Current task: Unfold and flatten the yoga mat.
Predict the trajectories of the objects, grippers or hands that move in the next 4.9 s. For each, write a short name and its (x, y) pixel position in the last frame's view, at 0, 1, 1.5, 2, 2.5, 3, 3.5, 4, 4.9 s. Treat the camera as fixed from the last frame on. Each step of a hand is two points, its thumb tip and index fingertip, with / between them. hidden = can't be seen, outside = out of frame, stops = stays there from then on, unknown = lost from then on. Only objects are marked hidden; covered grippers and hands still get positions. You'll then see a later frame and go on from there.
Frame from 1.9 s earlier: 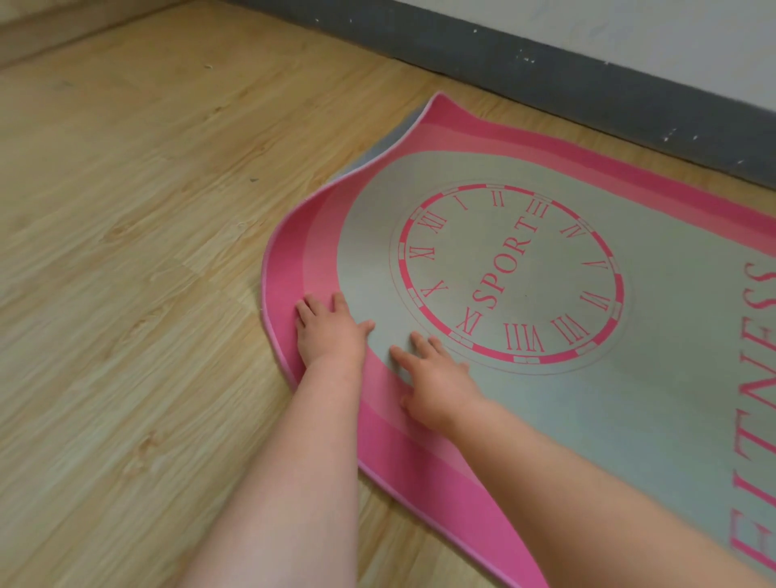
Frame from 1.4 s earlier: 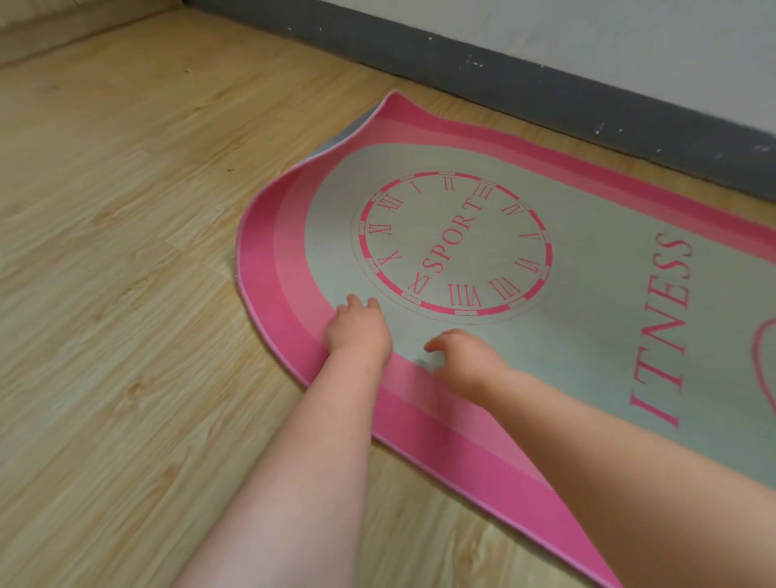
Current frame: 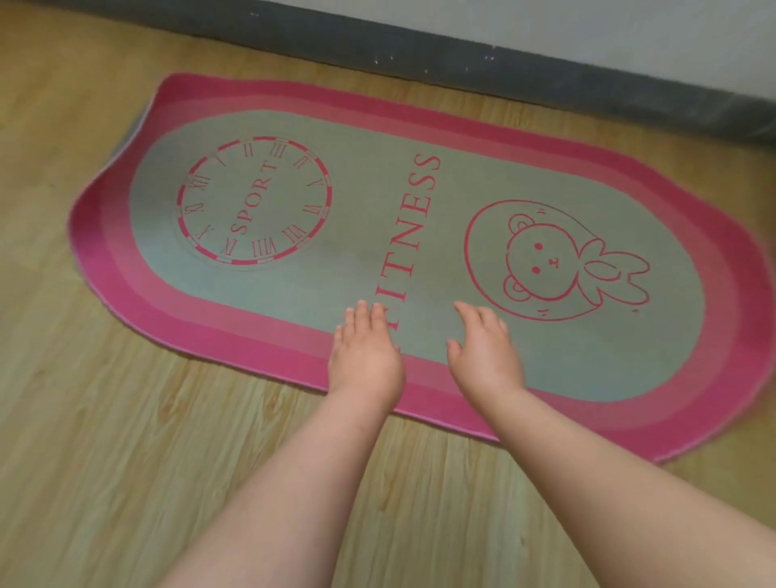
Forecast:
pink and grey yoga mat: (412, 249) (412, 249) (412, 249) (412, 249) (412, 249) (412, 249) (412, 249) (412, 249) (287, 235)
left hand: (388, 337)/(371, 295) outside outside outside outside outside outside outside (95, 113)/(106, 126)
right hand: (453, 341)/(459, 301) outside outside outside outside outside outside outside (49, 195)/(75, 205)

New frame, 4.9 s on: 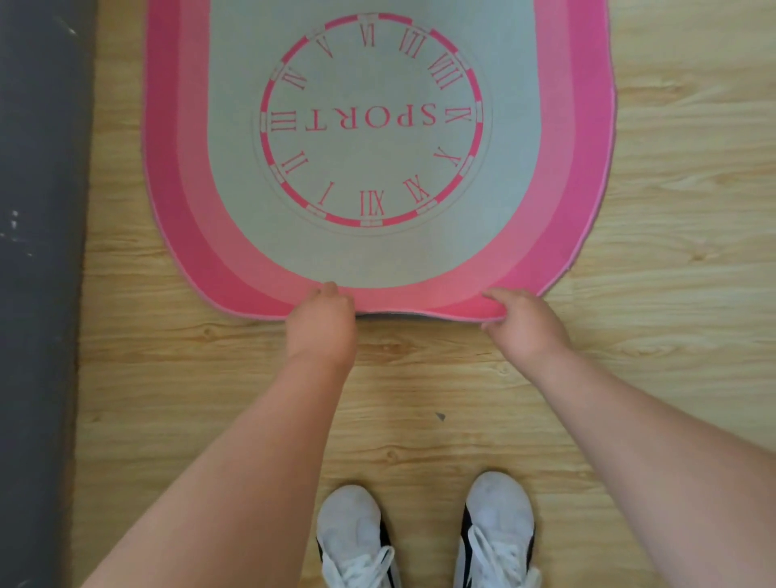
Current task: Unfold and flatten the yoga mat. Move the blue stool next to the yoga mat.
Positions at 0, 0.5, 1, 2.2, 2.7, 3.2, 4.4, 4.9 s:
pink and grey yoga mat: (378, 139) (396, 175) (396, 184) (319, 121) stops
left hand: (327, 318)/(339, 309) (374, 350)/(384, 337) (377, 380)/(408, 341) (377, 384)/(388, 324) outside unknown
right hand: (487, 322)/(482, 292) (490, 340)/(468, 320) (496, 373)/(440, 328) (482, 390)/(477, 318) outside unknown

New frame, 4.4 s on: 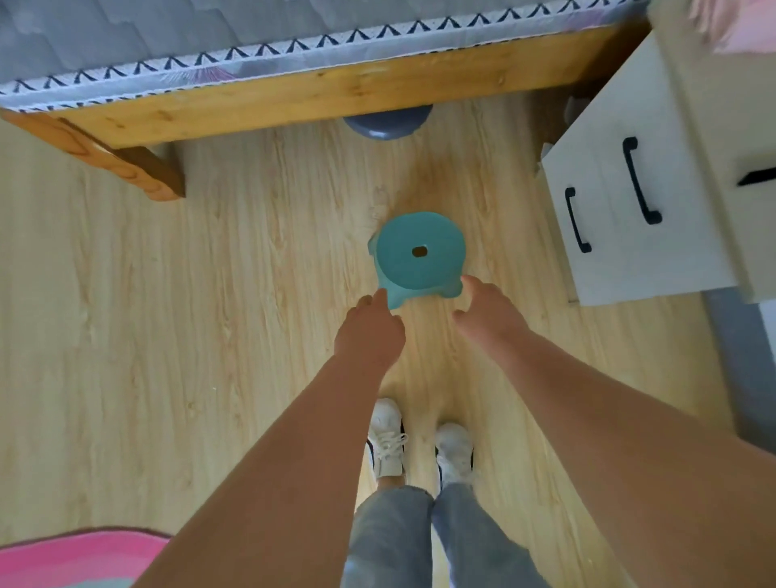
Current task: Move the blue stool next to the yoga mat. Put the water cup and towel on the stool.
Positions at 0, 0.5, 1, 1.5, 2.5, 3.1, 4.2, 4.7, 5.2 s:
teal plastic stool: (418, 256) (419, 256) (421, 261) (379, 275) (193, 453) (197, 448) (184, 459) stops
left hand: (391, 314)/(380, 286) (399, 268)/(384, 259) (407, 264)/(396, 267) (352, 297)/(346, 302) (143, 536)/(152, 534) (171, 521)/(174, 514) (155, 433)/(149, 430) (377, 319)/(355, 298) (656, 257)/(623, 231)
right hand: (459, 311)/(465, 271) (458, 256)/(470, 241) (446, 254)/(454, 247) (390, 266)/(393, 255) (157, 464)/(154, 447) (177, 438)/(171, 422) (205, 394)/(200, 359) (418, 310)/(426, 266) (694, 277)/(695, 236)

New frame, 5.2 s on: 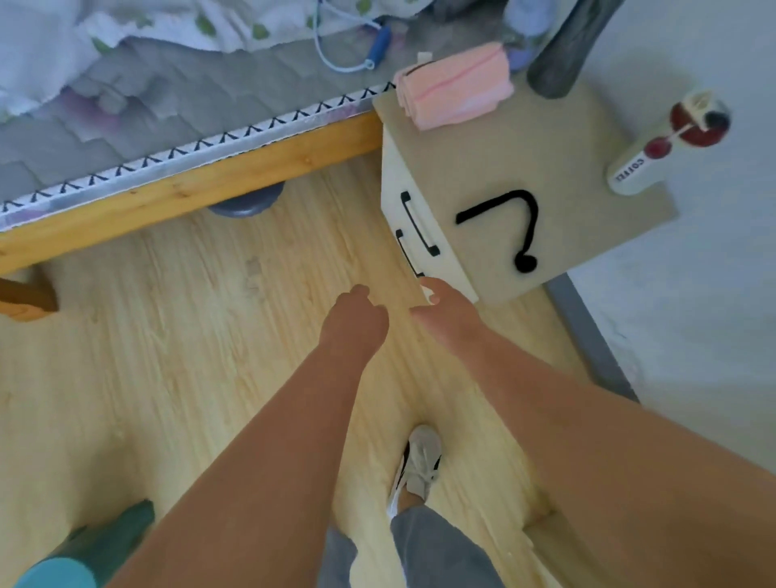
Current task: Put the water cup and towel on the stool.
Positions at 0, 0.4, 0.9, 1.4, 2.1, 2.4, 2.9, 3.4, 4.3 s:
white cup with red lid: (664, 145) (664, 145) (664, 145) (675, 144) (631, 119) (519, 140) (300, 268) (71, 475) outside
left hand: (376, 302)/(363, 283) (472, 261)/(461, 243) (620, 174)/(603, 162) (668, 150)/(668, 131) (610, 135)/(611, 103) (500, 162)/(495, 127) (273, 310)/(259, 274) (15, 555)/(8, 517) outside
right hand: (414, 310)/(420, 274) (519, 280)/(529, 260) (651, 211)/(683, 198) (664, 168)/(692, 148) (610, 144)/(649, 112) (499, 169)/(529, 128) (276, 314)/(294, 254) (40, 559)/(41, 475) outside

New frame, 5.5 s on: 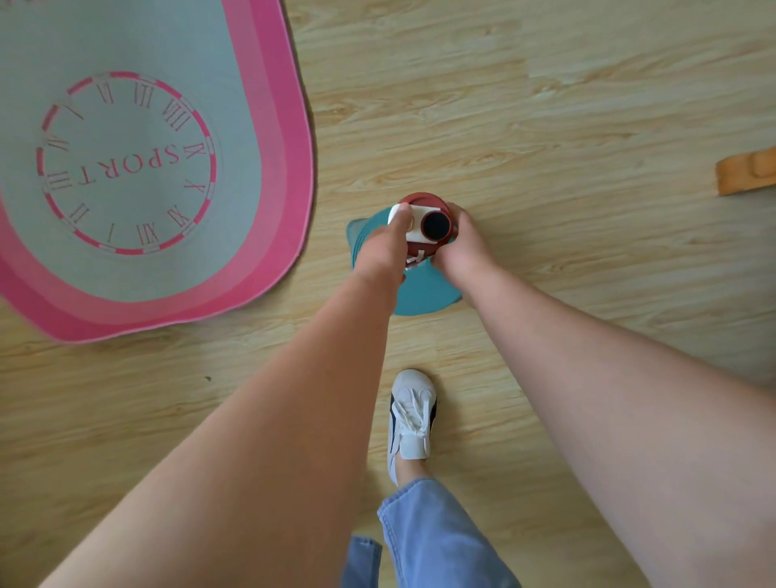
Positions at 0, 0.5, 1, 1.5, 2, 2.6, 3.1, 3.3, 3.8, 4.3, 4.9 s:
left hand: (407, 206)/(409, 230) (421, 231)/(382, 237) (563, 399)/(502, 360) outside outside outside outside outside outside outside outside
right hand: (430, 238)/(429, 208) (478, 272)/(502, 220) (558, 440)/(617, 390) outside outside outside outside outside outside outside outside

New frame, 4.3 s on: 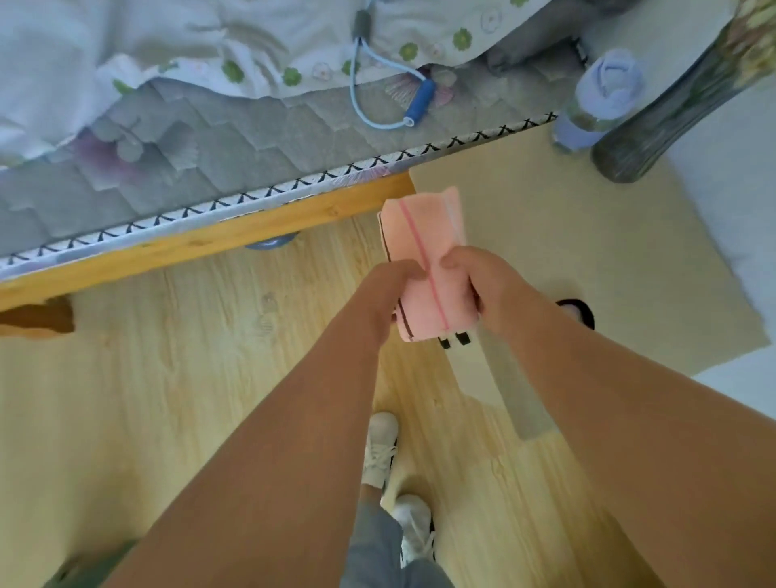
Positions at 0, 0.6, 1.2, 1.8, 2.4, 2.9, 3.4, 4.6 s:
folded pink towel: (428, 265) (277, 437) outside outside outside outside stops
left hand: (425, 280)/(428, 273) (208, 540)/(218, 509) outside outside outside outside outside outside
right hand: (440, 263)/(436, 266) (232, 501)/(228, 492) outside outside outside outside outside outside

